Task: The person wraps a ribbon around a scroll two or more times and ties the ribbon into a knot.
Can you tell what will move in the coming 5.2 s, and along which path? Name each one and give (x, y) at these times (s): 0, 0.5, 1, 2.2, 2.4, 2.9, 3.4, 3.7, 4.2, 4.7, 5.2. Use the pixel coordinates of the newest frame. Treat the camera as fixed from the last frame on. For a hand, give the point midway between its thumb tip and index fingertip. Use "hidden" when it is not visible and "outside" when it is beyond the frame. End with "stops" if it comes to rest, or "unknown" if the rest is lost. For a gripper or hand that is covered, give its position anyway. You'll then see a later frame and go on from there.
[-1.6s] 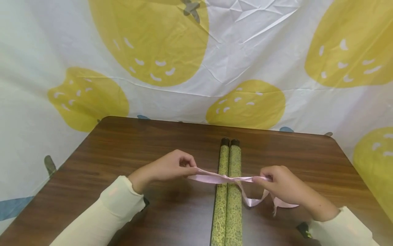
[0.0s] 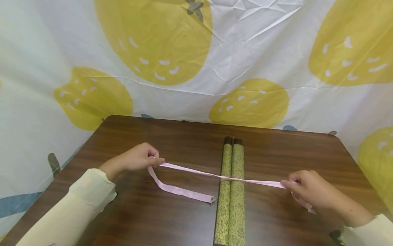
pink satin ribbon: (228, 178) (229, 178) (230, 179) (232, 179) (231, 179) (233, 179) (236, 179) stops
left hand: (159, 161) (159, 164) (171, 165) (205, 182) (208, 181) (218, 172) (225, 174) stops
right hand: (280, 183) (274, 185) (271, 188) (264, 189) (267, 188) (295, 186) (282, 187) (284, 182) (271, 153) (240, 146) (227, 155)

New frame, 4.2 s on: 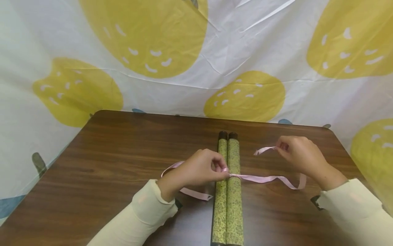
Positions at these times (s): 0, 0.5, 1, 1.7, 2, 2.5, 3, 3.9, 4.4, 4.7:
pink satin ribbon: (233, 176) (236, 176) (236, 176) (234, 175) (229, 154) (227, 172) stops
left hand: (222, 171) (224, 170) (224, 171) (224, 171) (224, 170) (220, 163) (217, 152) (199, 152) (189, 173) (188, 191)
right hand: (268, 148) (237, 142) (223, 151) (231, 163) (223, 168) (226, 167) (228, 166) (230, 165) stops

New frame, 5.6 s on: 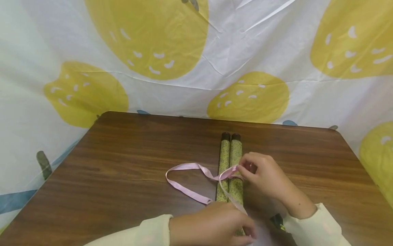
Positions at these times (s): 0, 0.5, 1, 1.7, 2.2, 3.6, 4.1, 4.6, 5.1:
left hand: (245, 232) (248, 234) (227, 184) (226, 169) (224, 168) (216, 172) (210, 175) stops
right hand: (232, 166) (229, 168) (229, 169) (227, 169) (232, 179) (262, 201) (279, 201) (292, 200) (299, 200)

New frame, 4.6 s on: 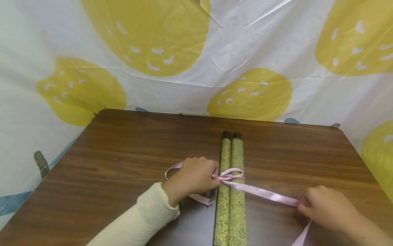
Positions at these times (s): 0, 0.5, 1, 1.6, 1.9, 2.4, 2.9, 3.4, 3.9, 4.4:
pink satin ribbon: (227, 177) (228, 177) (229, 177) (237, 179) (235, 179) (235, 175) (233, 173) stops
left hand: (210, 176) (210, 177) (220, 173) (227, 178) (226, 179) (224, 174) (225, 168) (224, 166) (225, 167) (225, 170)
right hand: (295, 201) (301, 200) (280, 182) (233, 167) (229, 169) (230, 168) (230, 169) (227, 173) (225, 170) (228, 169)

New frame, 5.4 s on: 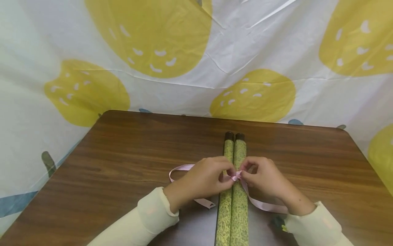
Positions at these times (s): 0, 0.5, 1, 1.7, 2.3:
left hand: (229, 175) (224, 181) (217, 176) (211, 169) (200, 164)
right hand: (234, 170) (241, 170) (250, 163) (255, 167) (266, 171)

